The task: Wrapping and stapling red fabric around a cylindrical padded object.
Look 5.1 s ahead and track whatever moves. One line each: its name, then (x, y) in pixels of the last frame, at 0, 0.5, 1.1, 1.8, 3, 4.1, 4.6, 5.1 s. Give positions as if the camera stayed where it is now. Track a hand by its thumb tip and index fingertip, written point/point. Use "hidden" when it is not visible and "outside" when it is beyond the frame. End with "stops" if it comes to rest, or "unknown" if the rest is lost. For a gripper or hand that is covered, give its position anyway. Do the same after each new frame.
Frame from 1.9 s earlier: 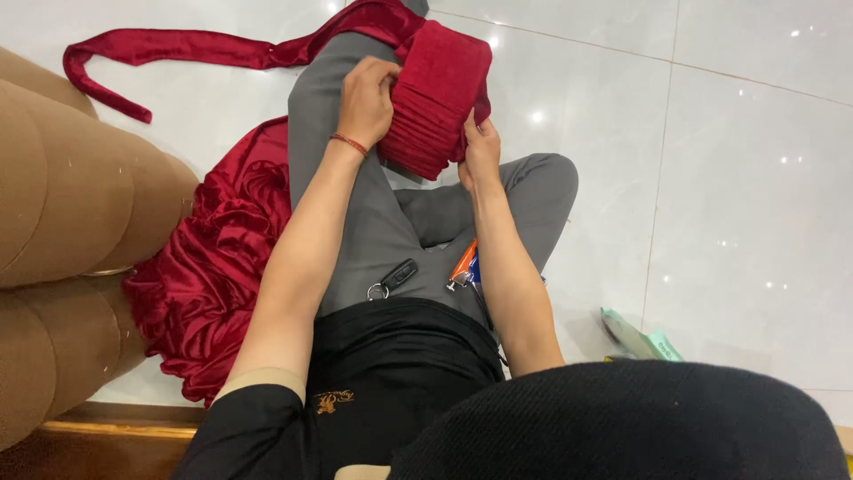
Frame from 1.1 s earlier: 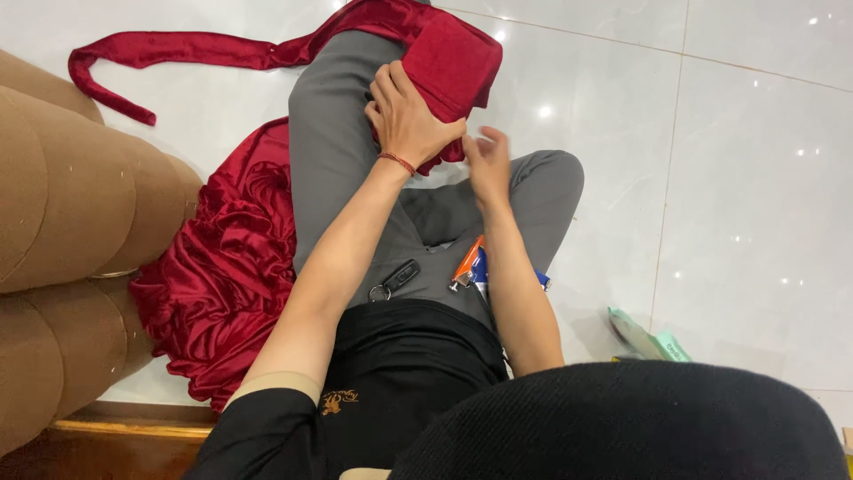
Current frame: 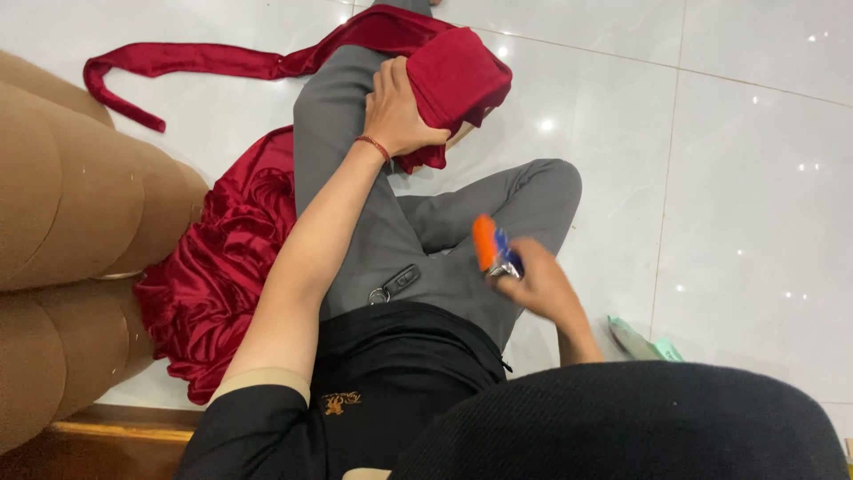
orange and blue staple gun: (496, 251) (472, 153) (466, 150) (509, 223) (480, 278) stops
left hand: (450, 129)/(406, 58) (444, 130)/(406, 56) (443, 133)/(411, 57) (463, 126)/(409, 58) (460, 118)/(434, 105) (452, 134)/(454, 126) (451, 136)/(451, 131) (450, 137)/(446, 130)
right hand: (493, 283)/(505, 254) (459, 174)/(464, 150) (459, 159)/(468, 158) (501, 249)/(519, 216) (460, 144)/(496, 92) (459, 150)/(516, 90) (456, 149)/(520, 86) (463, 126)/(461, 129)

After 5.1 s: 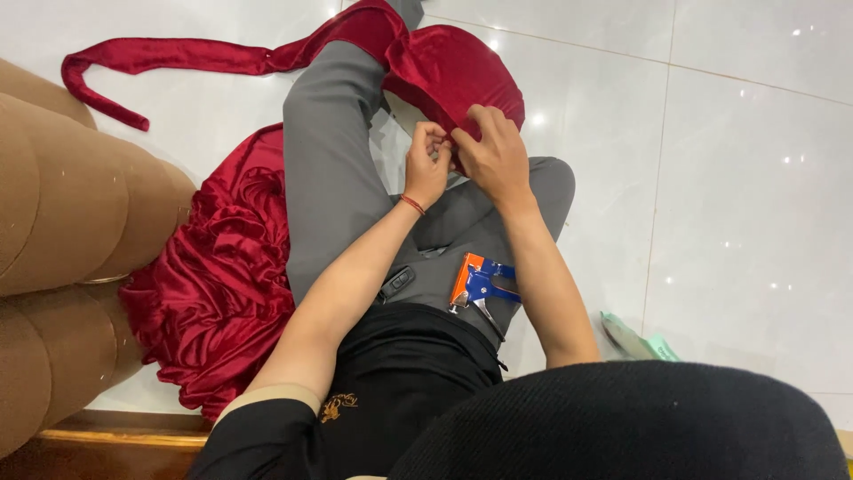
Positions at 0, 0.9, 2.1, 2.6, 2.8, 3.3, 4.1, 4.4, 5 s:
orange and blue staple gun: (480, 283) (480, 283) (486, 279) (493, 262) (494, 194) (474, 147) (473, 143) (473, 140) (471, 151)
left hand: (446, 142)/(443, 135) (452, 133)/(452, 137) (462, 113)/(445, 78) (473, 111)/(457, 77) (470, 114)/(455, 79) (466, 114)/(458, 80) (464, 117)/(457, 83) (457, 117)/(455, 83) (454, 121)/(451, 86)
right hand: (461, 132)/(459, 134) (462, 154)/(528, 87) (488, 319)/(499, 273) (507, 305)/(499, 271) (479, 229)/(484, 176) (462, 164)/(470, 145) (457, 152)/(468, 143) (458, 149)/(469, 146) (463, 172)/(483, 147)

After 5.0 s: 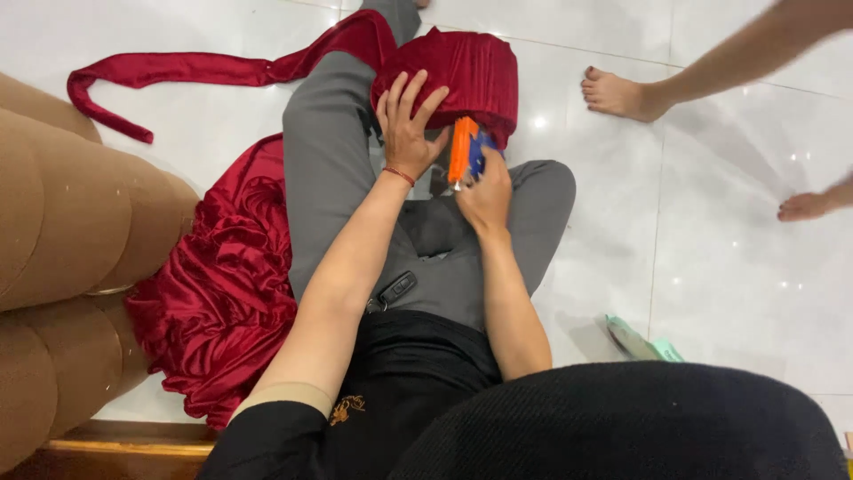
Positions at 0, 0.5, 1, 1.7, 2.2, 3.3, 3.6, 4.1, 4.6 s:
padded cylinder wrapped in red velvet fabric: (449, 88) (460, 85) (456, 87) (447, 106) (444, 124) (454, 122) (446, 118) (444, 117) (442, 111)
orange and blue staple gun: (468, 152) (494, 274) (492, 264) stops
left hand: (451, 122)/(447, 88) (427, 120)/(445, 83) (399, 100)/(438, 68) (422, 98)/(414, 89) (416, 115)/(400, 89) (448, 149)/(451, 124) (459, 172)/(460, 129) (457, 165)/(444, 127) (452, 162)/(422, 110)
right hand: (460, 172)/(480, 148) (488, 298)/(509, 271) (461, 135)/(503, 38) (444, 179)/(472, 140) (485, 134)/(477, 134) (479, 148)/(483, 143) (480, 150)/(479, 151) (471, 143)/(461, 154) (462, 146)/(452, 152)

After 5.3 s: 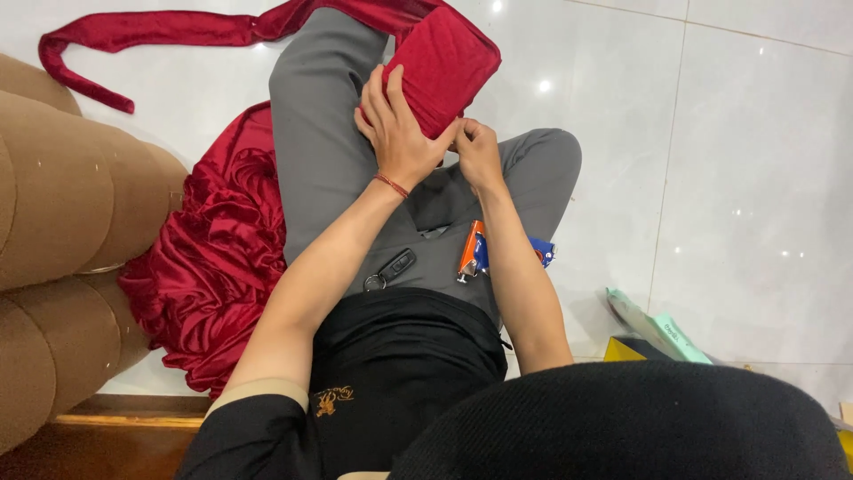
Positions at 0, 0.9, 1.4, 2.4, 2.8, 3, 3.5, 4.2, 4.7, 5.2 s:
padded cylinder wrapped in red velvet fabric: (437, 77) (442, 71) (435, 75) (439, 69) (440, 67) (438, 71) (437, 73) (430, 96) (447, 80) (432, 82)
orange and blue staple gun: (480, 251) (492, 254) (498, 224) (444, 131) (448, 132) (445, 134) (454, 153) (500, 254) (528, 185) (497, 76)
left hand: (458, 117)/(404, 67) (452, 112)/(407, 46) (452, 118)/(397, 58) (413, 107)/(403, 25) (416, 109)/(403, 30) (418, 110)/(403, 32) (420, 119)/(402, 42) (423, 139)/(409, 84) (446, 135)/(439, 85) (421, 102)/(382, 58)
right hand: (454, 127)/(441, 127) (483, 303)/(492, 239) (507, 248)/(511, 209) (437, 154)/(442, 130) (431, 144)/(437, 139) (431, 148)/(438, 144) (444, 178)/(459, 155) (495, 270)/(512, 245) (502, 212)/(537, 188) (473, 107)/(511, 78)

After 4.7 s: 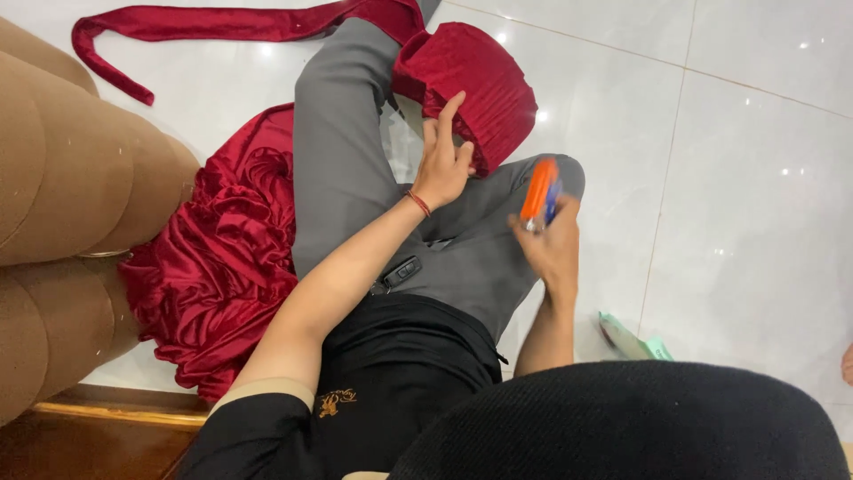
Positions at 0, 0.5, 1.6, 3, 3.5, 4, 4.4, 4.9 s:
orange and blue staple gun: (541, 196) (518, 92) (539, 105) (542, 87) (539, 88) (533, 61) (523, 75) (523, 89)
left hand: (464, 145)/(461, 97) (443, 111)/(410, 68) (458, 134)/(459, 134) (417, 74)/(414, 58) (463, 111)/(463, 109) (462, 113)/(452, 95) (445, 105)/(446, 98) (445, 108)/(444, 97)
right hand: (513, 222)/(548, 202) (491, 121)/(529, 96) (502, 118)/(548, 108) (507, 99)/(548, 93) (506, 98)/(545, 95) (502, 79)/(539, 71) (494, 88)/(533, 84) (486, 105)/(529, 97)

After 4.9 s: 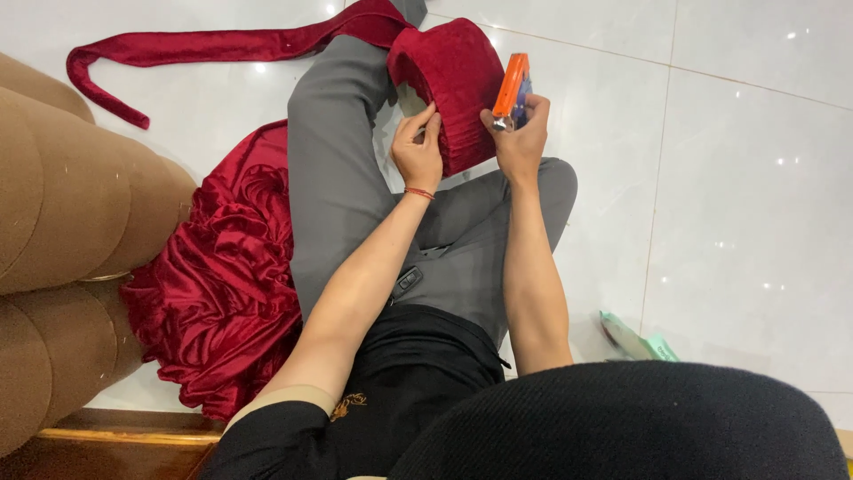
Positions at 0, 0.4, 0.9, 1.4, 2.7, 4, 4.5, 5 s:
padded cylinder wrapped in red velvet fabric: (449, 91) (462, 98) (461, 103) (465, 101) (461, 99) (462, 101) stops
orange and blue staple gun: (513, 92) (537, 218) (494, 254) stops
left hand: (437, 114)/(435, 103) (430, 117)/(434, 114) (432, 122)/(420, 111) (417, 92)/(416, 98) (417, 92)/(429, 88) (431, 106)/(393, 69) (424, 114)/(463, 68) (433, 118)/(437, 114)
right hand: (477, 109)/(519, 100) (514, 245)/(548, 217) (541, 129)/(538, 130) (524, 93)/(514, 98) (514, 95)/(512, 80) (504, 103)/(505, 92) (503, 106)/(503, 97) (511, 102)/(506, 101)

